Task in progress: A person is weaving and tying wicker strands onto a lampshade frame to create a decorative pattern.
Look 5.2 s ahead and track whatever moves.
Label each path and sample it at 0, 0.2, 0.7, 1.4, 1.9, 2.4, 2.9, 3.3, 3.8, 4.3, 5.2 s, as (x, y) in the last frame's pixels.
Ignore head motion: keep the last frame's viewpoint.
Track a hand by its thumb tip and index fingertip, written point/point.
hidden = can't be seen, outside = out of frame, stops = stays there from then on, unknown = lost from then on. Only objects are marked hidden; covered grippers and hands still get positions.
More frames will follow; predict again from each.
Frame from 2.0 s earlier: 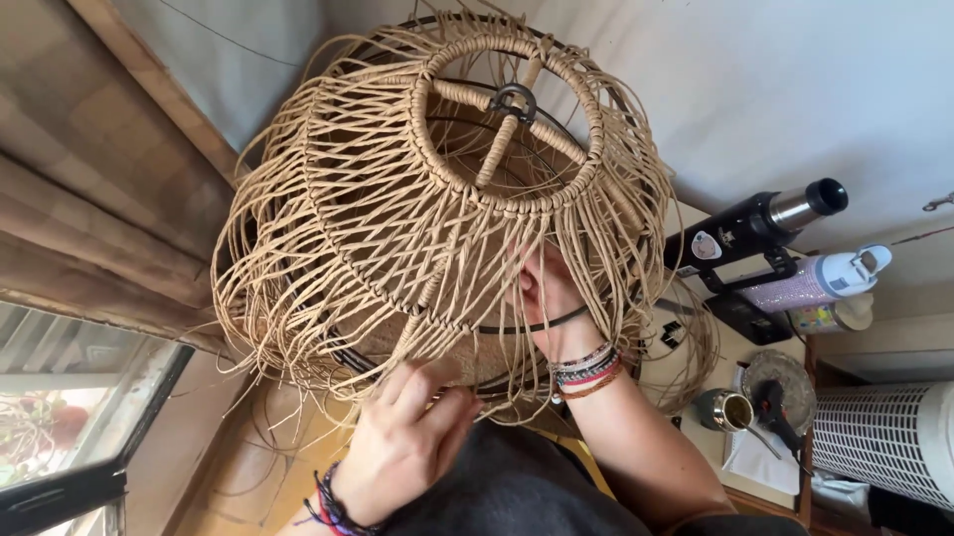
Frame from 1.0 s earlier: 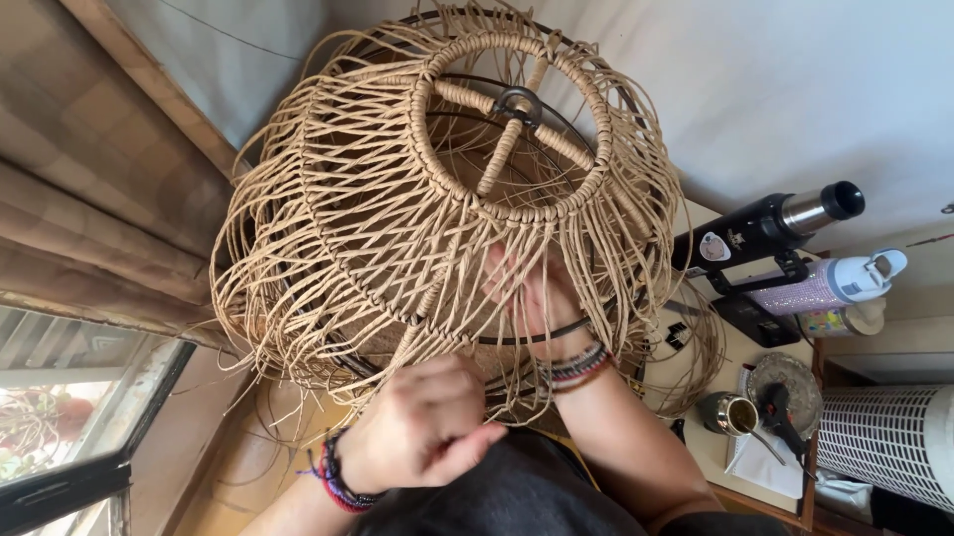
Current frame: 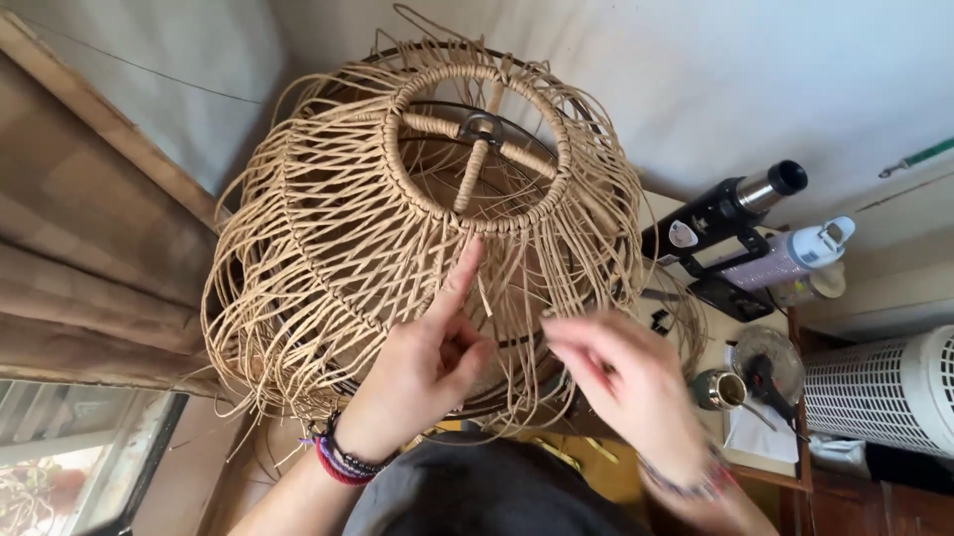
tan wicker strand: (484, 298) (473, 290) (461, 391) (442, 417) (387, 420) (449, 454) (479, 402) (517, 317) (490, 364) (479, 375) (494, 369)
left hand: (486, 352)/(476, 244) (480, 354)/(473, 246) (458, 377)/(477, 401) (431, 372)/(453, 409) (467, 411)/(461, 445) (433, 386)/(490, 376) (481, 421)/(480, 428) (475, 401)/(499, 382) (474, 385)/(479, 406) (488, 394)/(489, 394) (491, 401)/(506, 416)
right hand: (549, 359)/(538, 331) (481, 297)/(479, 281) (502, 424)/(491, 427) (488, 484)/(480, 492) (471, 283)/(477, 250) (454, 533)/(444, 528) (471, 295)/(467, 319) (562, 219)/(533, 216) (495, 376)/(494, 393) (488, 425)/(483, 412) (488, 247)/(496, 288)

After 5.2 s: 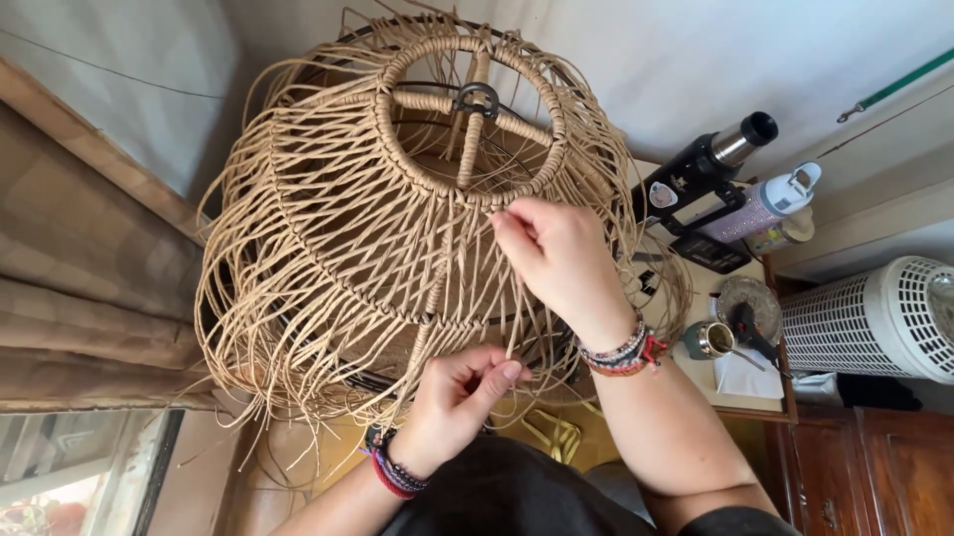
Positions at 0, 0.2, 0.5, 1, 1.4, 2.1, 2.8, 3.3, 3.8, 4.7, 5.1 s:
tan wicker strand: (514, 335) (512, 330) (512, 340) (514, 336) (506, 377) (539, 425) (613, 391) (534, 250) (495, 222) (481, 259) (488, 296)
left hand: (516, 366)/(529, 379) (511, 364)/(530, 378) (523, 378)/(530, 391) (516, 377)/(528, 382) (475, 359)/(504, 343) (521, 390)/(486, 364) (529, 399)/(527, 385) (471, 382)/(475, 342) (492, 343)/(481, 390) (501, 343)/(487, 385) (496, 344)/(480, 391)
right hand: (496, 215)/(507, 255) (512, 198)/(521, 248) (485, 215)/(499, 246) (490, 226)/(490, 259) (526, 411)/(528, 403) (570, 437)/(569, 472) (632, 302)/(597, 269) (559, 243)/(563, 235) (511, 204)/(517, 200) (487, 255)/(488, 238) (470, 314)/(471, 313)

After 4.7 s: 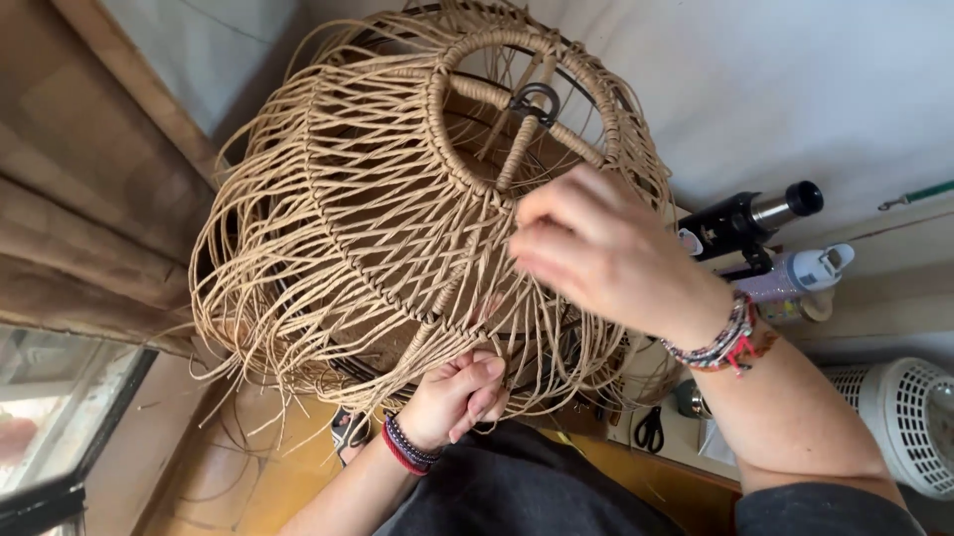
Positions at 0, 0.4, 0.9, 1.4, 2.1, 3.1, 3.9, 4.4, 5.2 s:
tan wicker strand: (499, 268) (498, 308) (507, 382) (493, 349) (485, 363) (470, 370) stops
left hand: (499, 360)/(475, 401) (493, 360)/(467, 405) (488, 368)/(523, 375) (490, 383)/(496, 407) (467, 393)/(470, 420) (457, 388)/(457, 418) (451, 399)/(463, 391) (457, 388)/(466, 397) (458, 395)/(458, 408)
right hand: (509, 266)/(514, 248) (477, 324)/(478, 323) (527, 462)/(520, 471) (496, 364)/(504, 363) (490, 380)/(505, 374) (510, 392)/(492, 429) (474, 388)/(465, 412) (465, 395)/(473, 393) (484, 349)/(491, 346)

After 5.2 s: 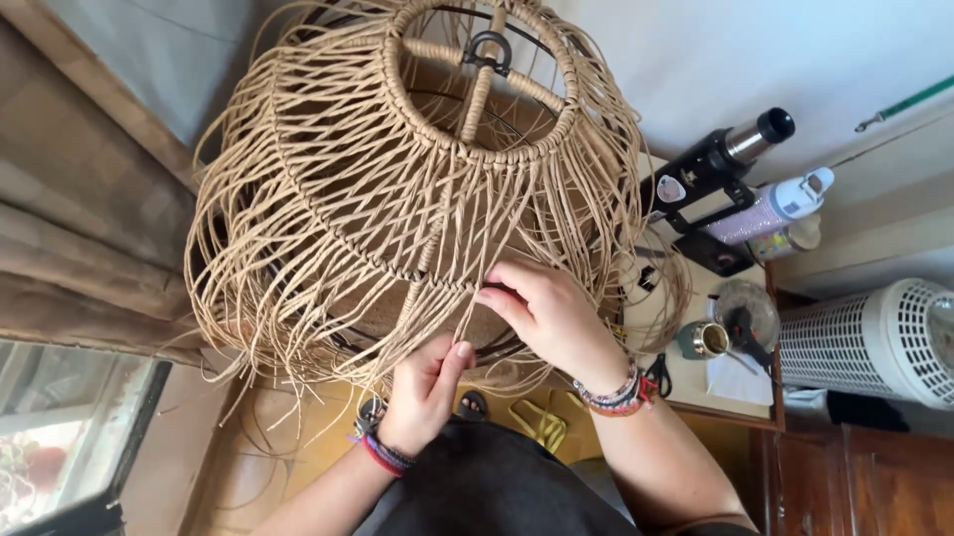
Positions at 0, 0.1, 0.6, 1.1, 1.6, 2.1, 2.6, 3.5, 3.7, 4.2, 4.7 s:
tan wicker strand: (465, 320) (464, 322) (476, 325) (480, 326) (487, 325) (485, 301) (496, 304) (499, 300) (501, 299) (497, 311) (508, 300)
left hand: (461, 347)/(463, 361) (450, 354)/(461, 337) (469, 367)/(452, 398) (478, 366)/(495, 381) (478, 359)/(476, 365) (488, 322)/(486, 322) (490, 345)/(499, 319) (420, 310)/(396, 321) (406, 319)/(392, 314) (415, 333)/(416, 351) (435, 357)/(406, 377)
right hand: (478, 297)/(484, 295) (476, 297)/(484, 296) (485, 296)/(482, 292) (483, 295)/(485, 295) (489, 294)/(476, 285) (479, 290)/(474, 273) (524, 297)/(531, 273) (484, 312)/(512, 331) (484, 312)/(512, 330) (482, 322)/(504, 336) (491, 313)/(517, 331)

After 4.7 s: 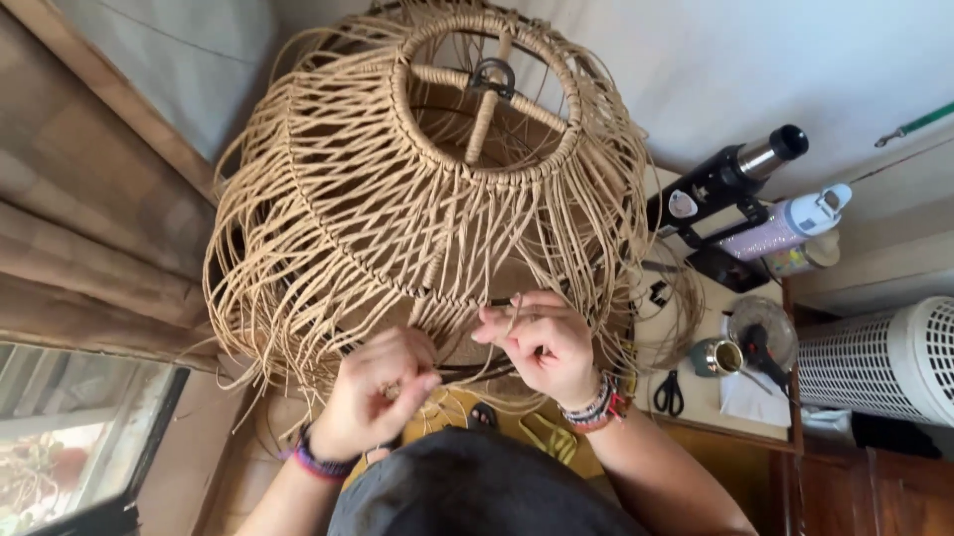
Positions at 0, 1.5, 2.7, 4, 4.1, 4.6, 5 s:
tan wicker strand: (510, 322) (509, 325) (505, 327) (428, 322) (431, 322) (419, 349) (440, 376)
left hand: (436, 378)/(408, 397) (481, 326)/(472, 254) (464, 181)/(449, 144) (400, 276)/(398, 185) (396, 328)/(399, 258) (345, 327)/(411, 336) (402, 312)/(417, 323)
right hand: (493, 334)/(518, 352) (489, 336)/(516, 353) (483, 340)/(512, 366) (407, 324)/(417, 355) (407, 324)/(416, 357) (397, 376)/(419, 374) (545, 346)/(510, 317)

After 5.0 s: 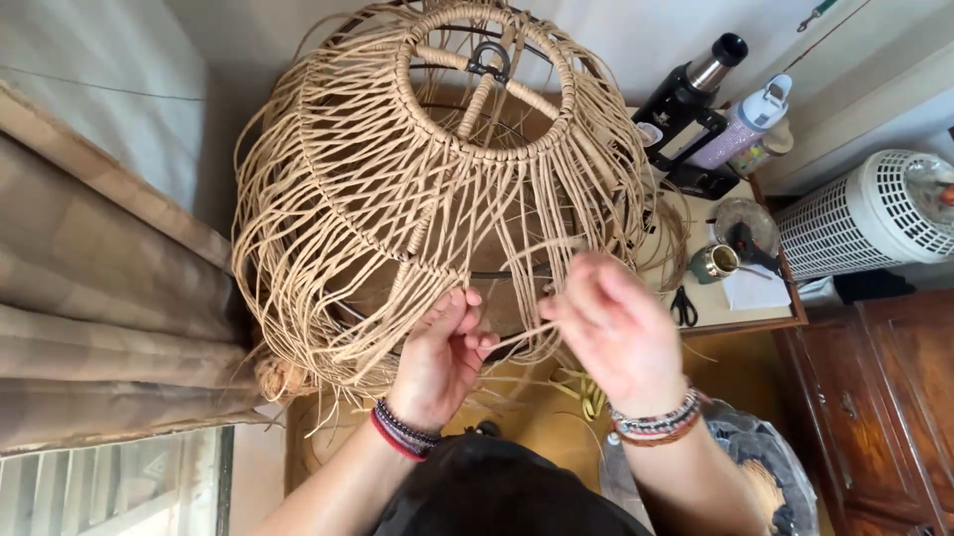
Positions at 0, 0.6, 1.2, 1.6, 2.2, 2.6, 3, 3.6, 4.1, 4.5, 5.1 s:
tan wicker strand: (519, 337) (484, 372) (489, 381) (509, 365) (500, 384) (450, 387) (505, 394) (436, 395) (452, 364) (490, 377) (495, 331)
left hand: (457, 297)/(474, 301) (488, 320)/(472, 371) (470, 325)/(484, 376) (496, 347)/(502, 349) (491, 346)/(474, 387) (468, 322)/(497, 373) (460, 333)/(493, 345) (488, 327)/(486, 374) (459, 327)/(492, 334) (468, 343)/(494, 332) (504, 362)/(492, 385)
right hand: (610, 277)/(574, 262) (491, 378)/(470, 362) (505, 398)/(505, 399) (548, 365)/(528, 367) (578, 284)/(540, 270) (496, 315)/(475, 310) (519, 375)/(500, 376) (510, 318)/(477, 323) (479, 291)/(461, 289) (465, 364)/(456, 363) (552, 294)/(526, 282)

